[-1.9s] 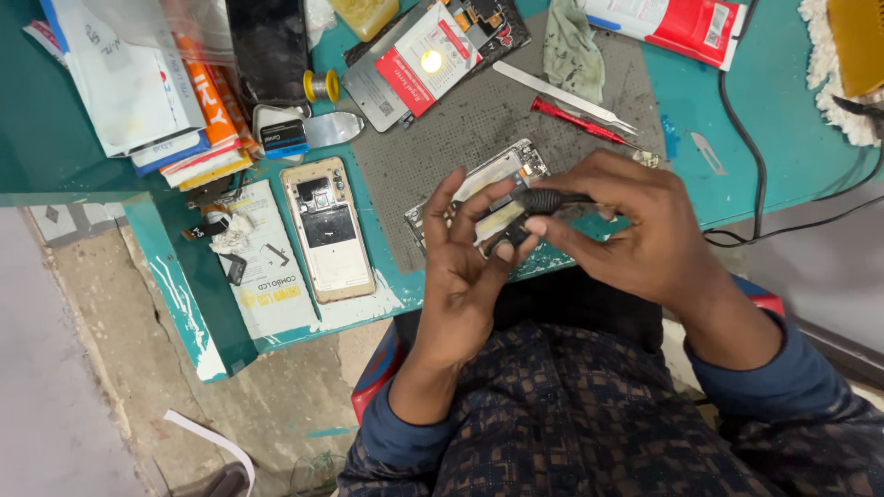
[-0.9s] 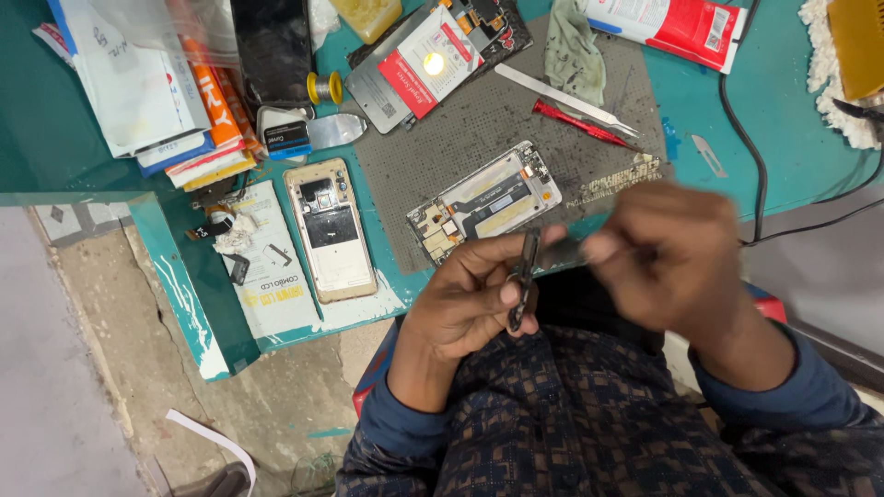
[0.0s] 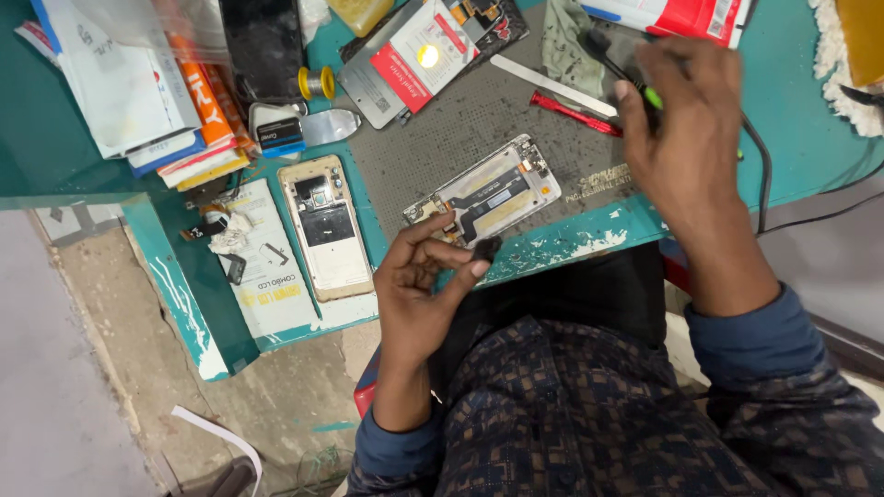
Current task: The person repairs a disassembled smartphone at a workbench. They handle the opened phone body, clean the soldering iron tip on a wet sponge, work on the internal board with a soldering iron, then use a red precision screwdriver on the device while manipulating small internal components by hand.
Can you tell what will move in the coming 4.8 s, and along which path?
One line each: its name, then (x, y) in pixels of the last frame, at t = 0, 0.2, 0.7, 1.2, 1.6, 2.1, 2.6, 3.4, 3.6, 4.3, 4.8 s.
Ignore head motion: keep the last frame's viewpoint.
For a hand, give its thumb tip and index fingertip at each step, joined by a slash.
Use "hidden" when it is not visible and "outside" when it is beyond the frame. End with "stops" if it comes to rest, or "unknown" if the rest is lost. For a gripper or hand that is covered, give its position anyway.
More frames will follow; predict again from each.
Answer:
small black phone speaker cover: (485, 251) (514, 251) (597, 170) (588, 170) (589, 171) (586, 177) (534, 183) (531, 183) (535, 179) (540, 182) (544, 184)
left hand: (480, 266)/(456, 221) (491, 262)/(491, 249) (536, 202)/(521, 158) (523, 205)/(516, 163) (560, 187)/(522, 177) (524, 228)/(486, 147) (498, 231)/(474, 145) (498, 232)/(473, 145) (496, 229)/(507, 162) (525, 196)/(527, 177) (526, 206)/(526, 178)
right hand: (632, 95)/(635, 65) (574, 221)/(565, 196) (611, 204)/(615, 183) (592, 215)/(591, 171) (596, 218)/(594, 175) (589, 220)/(597, 174) (547, 218)/(536, 161) (543, 216)/(526, 152) (542, 214)/(520, 134) (553, 224)/(551, 198) (570, 215)/(567, 203)

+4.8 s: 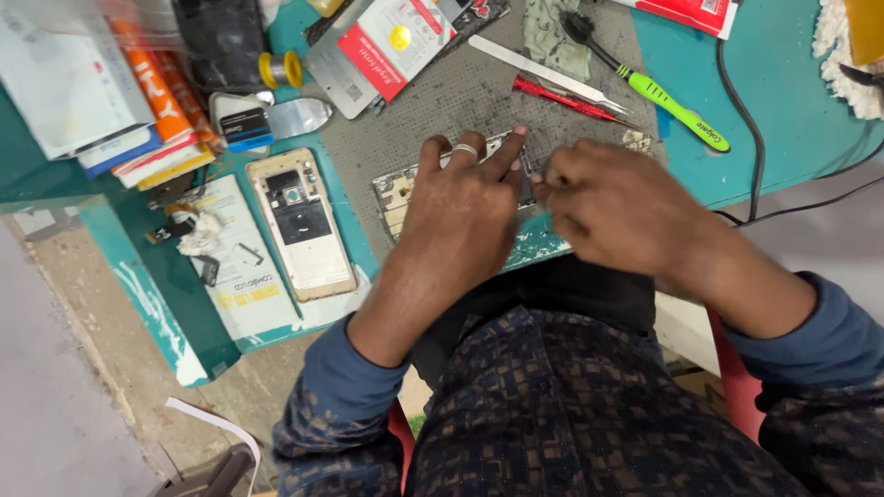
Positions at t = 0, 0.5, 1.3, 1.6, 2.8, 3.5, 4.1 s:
red precision screwdriver: (570, 102) (567, 103) (566, 117) (566, 116) (599, 111) (599, 123) (623, 121)
left hand: (508, 202)/(508, 172) (515, 198)/(506, 204) (520, 200)/(509, 172) (511, 185)/(511, 159) (264, 277)/(259, 266) (304, 255)/(293, 257) (332, 243)/(318, 240)
right hand: (555, 210)/(551, 197) (577, 131)/(563, 112) (568, 142)/(563, 131) (571, 142)/(564, 128) (597, 141)/(587, 138) (587, 138)/(580, 134) (606, 124)/(634, 98)

